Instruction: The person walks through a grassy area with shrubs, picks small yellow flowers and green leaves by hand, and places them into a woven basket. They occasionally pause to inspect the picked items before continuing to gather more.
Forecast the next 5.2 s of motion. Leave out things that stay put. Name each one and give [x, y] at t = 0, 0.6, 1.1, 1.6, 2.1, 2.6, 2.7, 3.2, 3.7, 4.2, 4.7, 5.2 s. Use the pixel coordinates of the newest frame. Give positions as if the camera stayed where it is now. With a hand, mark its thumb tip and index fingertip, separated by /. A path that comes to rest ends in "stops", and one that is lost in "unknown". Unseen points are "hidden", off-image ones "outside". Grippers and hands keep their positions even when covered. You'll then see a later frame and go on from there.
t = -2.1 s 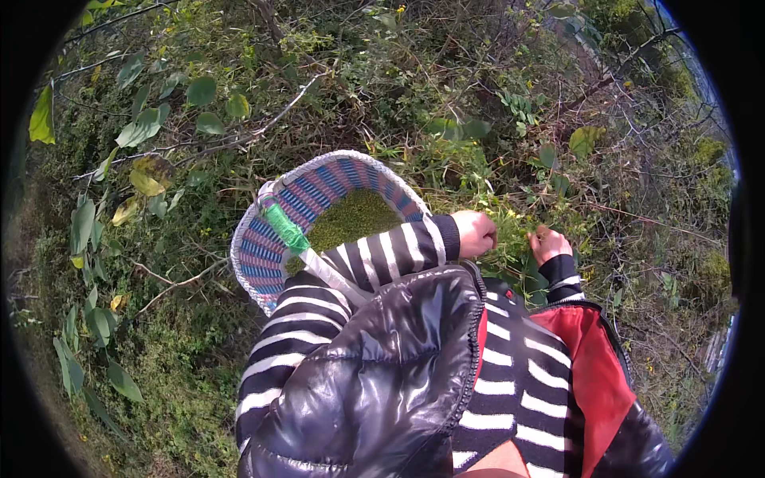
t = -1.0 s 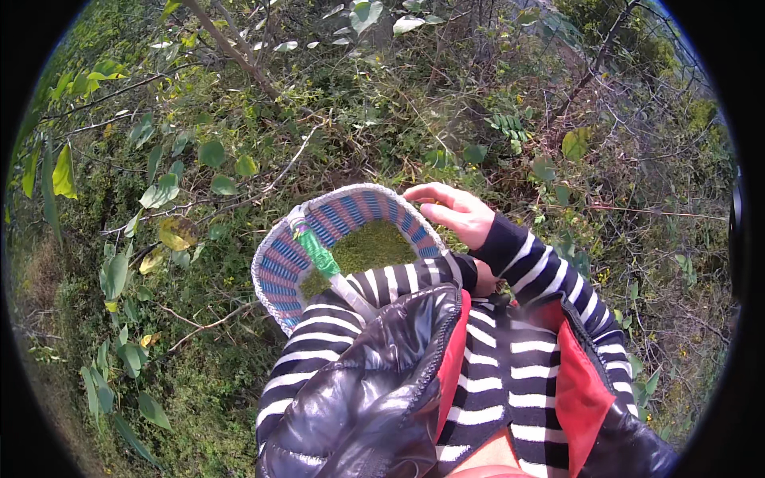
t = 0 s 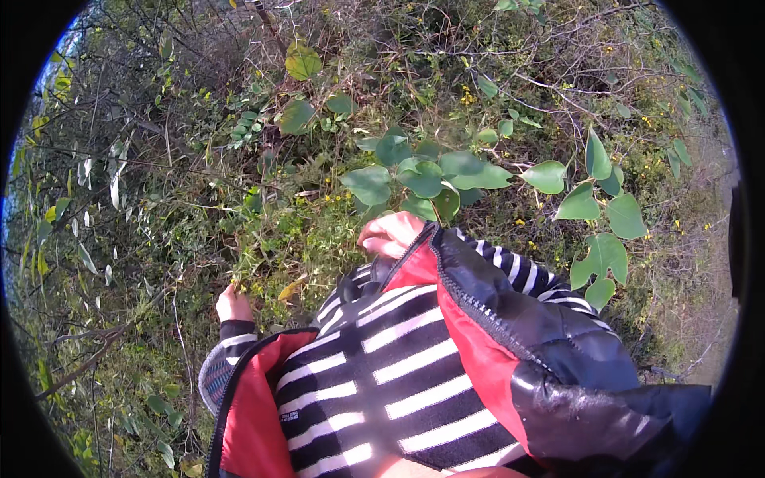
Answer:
blue and pink woven basket: [215, 380] [210, 393] [222, 414] [223, 410] [231, 371] [217, 395] [220, 387] [226, 388] [230, 385] stops
small leafy flower sprig: [239, 281] [247, 300] [257, 337] [262, 341] [296, 287] hidden hidden hidden hidden hidden hidden hidden
short sprig of yellow flowers: hidden hidden hidden hidden [343, 121] [263, 234] [264, 236] [260, 250] [282, 243] [288, 248] [291, 248] [290, 238]
left hand: [238, 291]/[236, 282] [247, 310]/[248, 306] [254, 344]/[256, 344] [256, 347]/[259, 346] [287, 297]/[281, 296] [255, 275]/[231, 245] [276, 266]/[260, 226] [272, 260]/[283, 253] [286, 261]/[292, 250] [290, 260]/[300, 251] [282, 258]/[280, 249] [283, 255]/[281, 247]
right hand: [370, 243]/[363, 240] [370, 91]/[366, 90] [400, 133]/[402, 132] [391, 119]/[393, 117] [339, 115]/[341, 112] [269, 243]/[254, 221] [269, 246]/[262, 227] [281, 253]/[266, 225] [285, 234]/[285, 230] [290, 248]/[279, 233] [299, 222]/[293, 216] [305, 219]/[307, 223]

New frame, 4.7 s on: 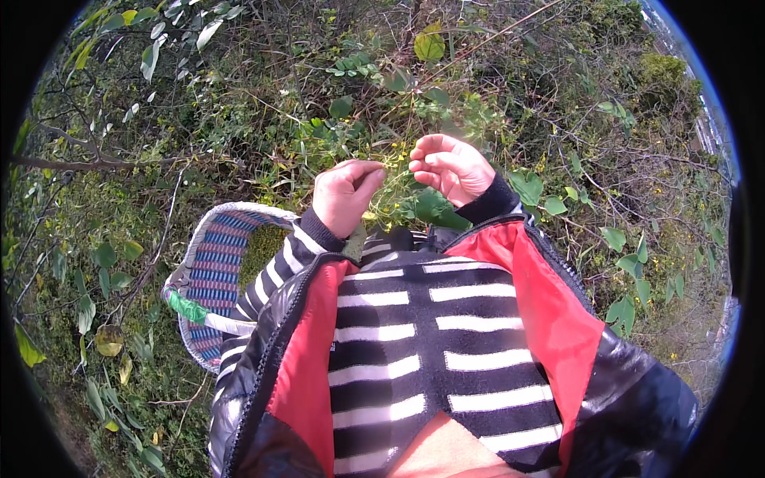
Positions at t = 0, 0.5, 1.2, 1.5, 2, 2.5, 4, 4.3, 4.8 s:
blue and pink woven basket: [227, 277] [225, 273] [244, 221] [262, 207] [284, 203] [248, 212] [248, 222] [260, 219] [263, 219]
branch with broad green leaves: [434, 209] [434, 209] [434, 209] [434, 209] [388, 171] [376, 173] [318, 233] [319, 233] [327, 234]
left hand: [380, 173]/[381, 166] [377, 174]/[376, 166] [374, 210]/[376, 198] [384, 198]/[396, 174] [394, 195]/[420, 172] [372, 206]/[396, 178] [307, 232]/[312, 221] [313, 234]/[315, 229] [317, 235]/[321, 226]
right hand: [427, 151]/[418, 145] [425, 155]/[422, 159] [419, 200]/[422, 176] [506, 243]/[525, 240] [396, 194]/[406, 157] [390, 217]/[384, 198] [491, 203]/[485, 202] [496, 193]/[489, 195] [494, 225]/[480, 226]

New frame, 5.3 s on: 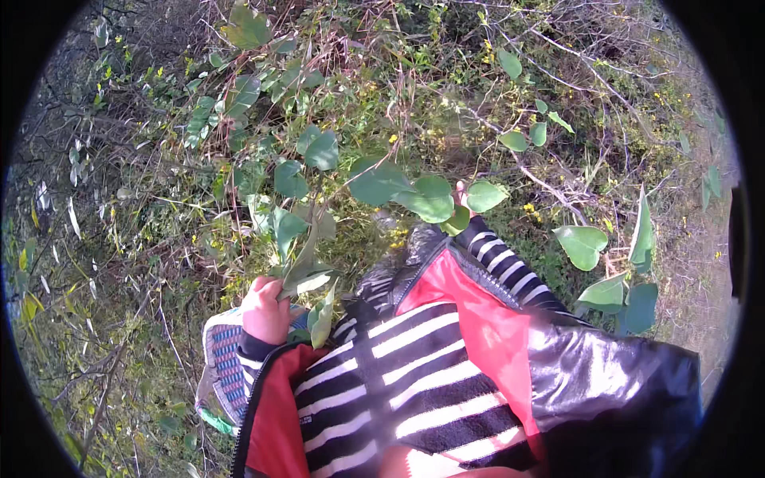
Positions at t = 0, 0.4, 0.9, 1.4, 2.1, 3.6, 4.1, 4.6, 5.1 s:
blue and pink woven basket: [225, 362] [221, 354] [228, 367] [229, 387] [222, 363] [231, 367] [220, 378] [234, 395] [230, 366]
branching stem with yellow buds: [476, 170] [488, 192] [411, 190] [284, 221] hidden [296, 121] [277, 198] [262, 228] [322, 194]
branch with broad green leaves: [299, 257] [298, 230] [307, 236] [336, 244] stops
left hand: [283, 297]/[282, 286] [276, 268]/[273, 264] [273, 273]/[274, 250] [302, 284]/[303, 262] [291, 269]/[289, 256] [286, 251]/[284, 227] [256, 264]/[246, 230] [257, 281]/[285, 246] [363, 249]/[395, 218]
right hand: [458, 188]/[441, 194] [472, 197]/[466, 197] [420, 195]/[412, 188] [316, 241]/[330, 243] [387, 241]/[386, 232] [299, 163]/[308, 156] [309, 256]/[323, 258] [301, 280]/[316, 286] [366, 270]/[361, 271]

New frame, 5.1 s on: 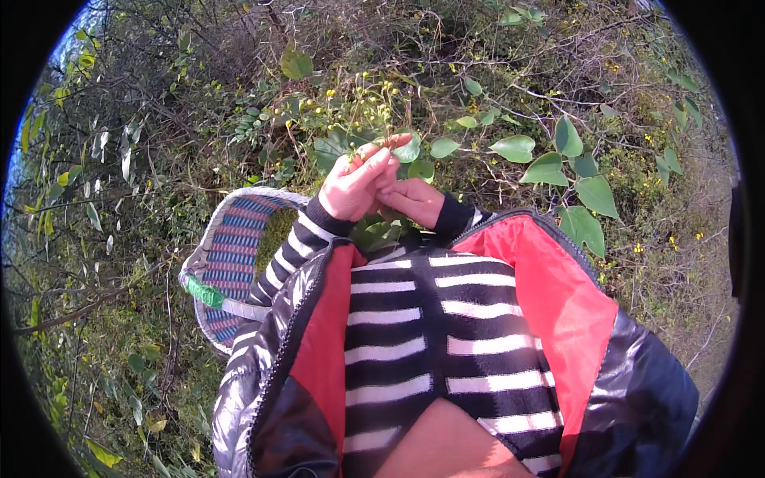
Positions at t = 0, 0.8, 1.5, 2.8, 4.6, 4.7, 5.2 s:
blue and pink woven basket: [237, 261] [246, 163] [258, 156] [314, 249] [296, 219] [297, 217] [303, 219]
branching stem with yellow buds: [356, 119] [338, 71] [354, 71] [403, 181] [459, 299] [461, 296] [471, 296]
left hand: [381, 149]/[404, 139] [322, 86]/[325, 90] [329, 84]/[334, 79] [381, 195]/[388, 191] [446, 321]/[441, 312] [448, 316]/[441, 308] [460, 301]/[452, 296]
right hand: [380, 196]/[376, 209] [405, 275]/[407, 264] [445, 414]/[452, 402] outside [480, 332]/[479, 323] [481, 330]/[483, 322] [492, 347]/[492, 329]

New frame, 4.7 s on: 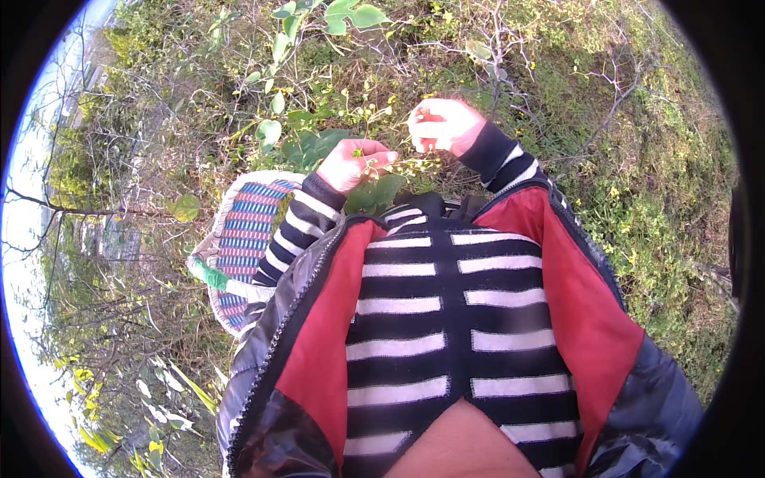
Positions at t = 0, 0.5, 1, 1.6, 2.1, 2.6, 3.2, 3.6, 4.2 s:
blue and pink woven basket: [247, 243] [249, 238] [250, 233] [250, 228] [260, 221] [244, 206] [230, 195] [235, 195] [235, 200]
branching stem with yellow buds: [377, 137] [382, 129] [387, 128] [394, 124] [407, 128] [381, 99] [361, 119] [358, 118] [382, 116]
left hand: [393, 156]/[390, 163] [382, 141]/[378, 148] [392, 144]/[386, 152] [380, 131]/[383, 136] [396, 133]/[397, 138] [368, 108]/[371, 113] [362, 118]/[364, 124] [364, 113]/[363, 122] [376, 137]/[372, 138]
right hand: [415, 128]/[411, 125] [445, 126]/[429, 122] [425, 139]/[418, 137] [456, 121]/[446, 118] [416, 127]/[408, 124] [437, 109]/[431, 107] [377, 119]/[375, 117] [421, 125]/[418, 121] [409, 112]/[397, 111]

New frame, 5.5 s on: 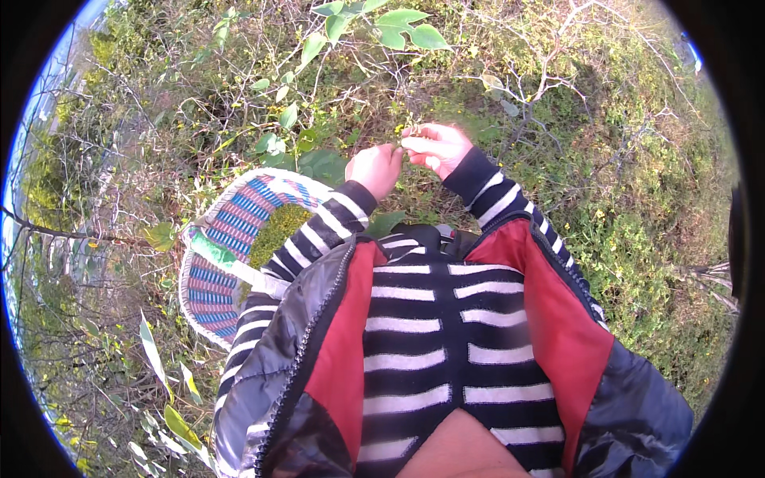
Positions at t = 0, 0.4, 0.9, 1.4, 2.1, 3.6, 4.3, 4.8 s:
branching stem with yellow buds: [403, 137] [402, 143] [408, 141] [415, 139] [415, 149] hidden hidden hidden
left hand: [400, 152]/[392, 158] [403, 159]/[391, 168] [413, 148]/[417, 157] [413, 154]/[410, 168] [405, 162]/[403, 173] [407, 185]/[400, 196] [404, 215]/[393, 215] [399, 209]/[388, 211]
right hand: [413, 139]/[406, 135] [448, 129]/[443, 124] [296, 204]/[280, 182] [436, 132]/[432, 130] [429, 149]/[428, 144] [474, 166]/[466, 162] [409, 153]/[394, 150] [405, 155]/[406, 147]

